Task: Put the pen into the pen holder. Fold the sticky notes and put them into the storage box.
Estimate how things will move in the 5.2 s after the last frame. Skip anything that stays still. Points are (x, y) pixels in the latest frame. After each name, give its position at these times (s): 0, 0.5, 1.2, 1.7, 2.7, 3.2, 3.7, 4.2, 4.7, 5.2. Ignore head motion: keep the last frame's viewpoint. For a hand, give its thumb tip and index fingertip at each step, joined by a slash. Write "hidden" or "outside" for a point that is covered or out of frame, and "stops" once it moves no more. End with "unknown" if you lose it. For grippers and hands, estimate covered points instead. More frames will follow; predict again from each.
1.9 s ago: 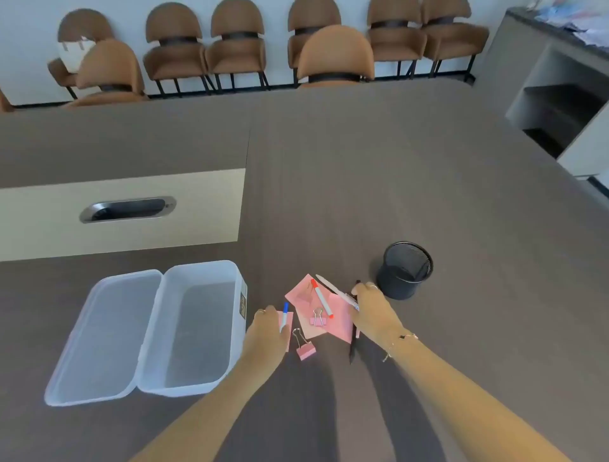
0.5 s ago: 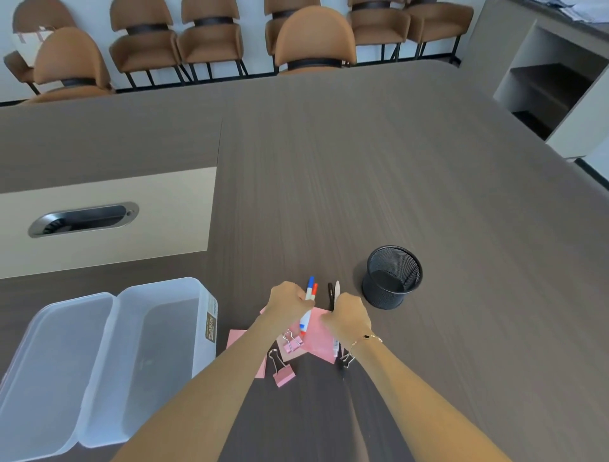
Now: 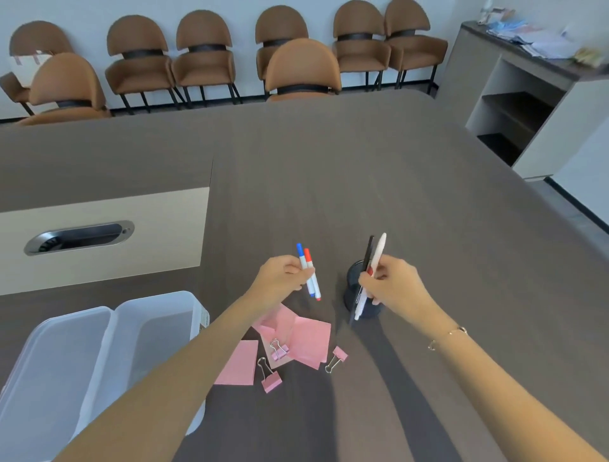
blue-capped white marker: (304, 268) (359, 274) (373, 299) stops
red-capped white marker: (313, 273) (364, 279) (364, 304) stops
black pen: (363, 276) (376, 271) (368, 266) stops
bunch of pink sticky notes: (294, 336) (294, 336) (294, 336) (286, 336) (278, 331) (292, 300) (279, 307) (306, 316) stops
single pink sticky note: (238, 363) (238, 363) (238, 368) (238, 367) (238, 368) (233, 335) hidden hidden hidden hidden
left hand: (313, 268)/(312, 271) (365, 279)/(359, 279) (246, 344)/(241, 330) (239, 359)/(230, 332) (248, 354)/(237, 348) (228, 326)/(223, 314) (270, 306)/(265, 292) (301, 319)/(303, 310) (300, 318)/(301, 306) (295, 314)/(299, 305)
right hand: (367, 276)/(372, 283) (385, 281)/(384, 287) (327, 329)/(326, 322) (299, 349)/(319, 322) (288, 329)/(296, 319) (301, 299)/(301, 296) (294, 304)/(297, 292) (320, 318)/(316, 310) (325, 315)/(322, 306) (324, 311)/(320, 309)

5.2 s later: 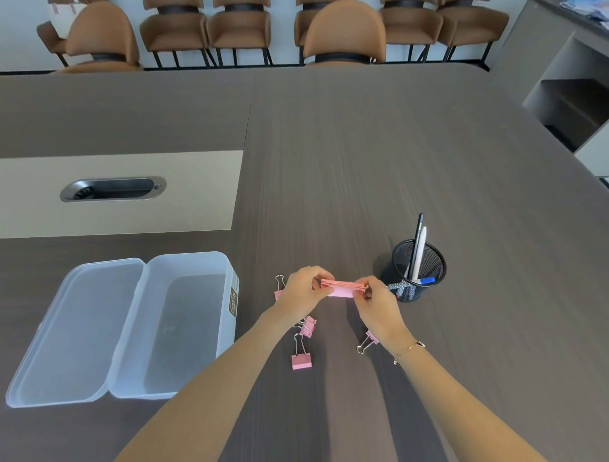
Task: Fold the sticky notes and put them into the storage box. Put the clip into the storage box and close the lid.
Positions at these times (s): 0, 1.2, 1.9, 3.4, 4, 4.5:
bunch of pink sticky notes: (343, 288) (176, 266) (194, 294) stops
pink binder clip: (301, 360) (301, 360) (301, 360) (275, 315) (223, 337) (166, 360)
pink binder clip: (307, 327) (307, 327) hidden (307, 315) (321, 302) (195, 284)
left hand: (330, 288)/(334, 280) (155, 272)/(164, 275) (172, 254)/(180, 245) (271, 315)/(274, 317) (299, 289)/(285, 291) (182, 341)/(164, 359)
right hand: (360, 289)/(356, 287) (197, 275)/(191, 271) (227, 260)/(218, 256) (301, 318)/(305, 313) (313, 303)/(314, 299) (199, 288)/(193, 293)

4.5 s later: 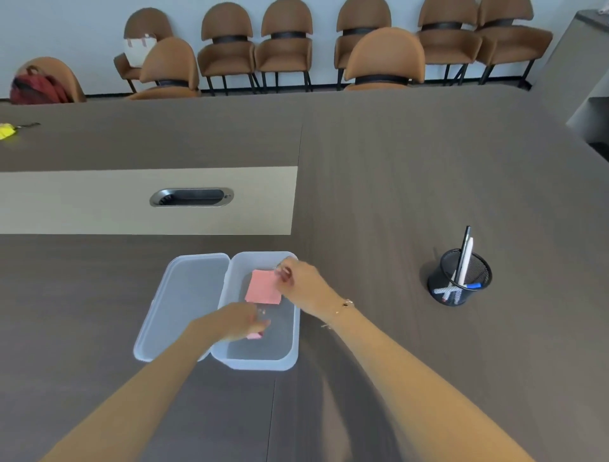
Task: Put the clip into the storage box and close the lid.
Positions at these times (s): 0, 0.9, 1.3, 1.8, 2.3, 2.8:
pink binder clip: (254, 334) (252, 355) (252, 355) (252, 355) hidden hidden
pink binder clip: (283, 273) (265, 347) (265, 347) (265, 347) hidden hidden
translucent storage box lid: (183, 303) (183, 303) (181, 306) (181, 290) (256, 304) (258, 303)
left hand: (265, 321)/(253, 333) (172, 301)/(165, 285) (156, 341)/(159, 340) (136, 334)/(171, 324) (253, 337)/(243, 303) (267, 345)/(245, 295)
right hand: (282, 278)/(279, 281) (284, 307)/(292, 282) (289, 320)/(289, 309) (290, 304)/(285, 318) (289, 307)/(292, 317) (289, 324)/(291, 317)

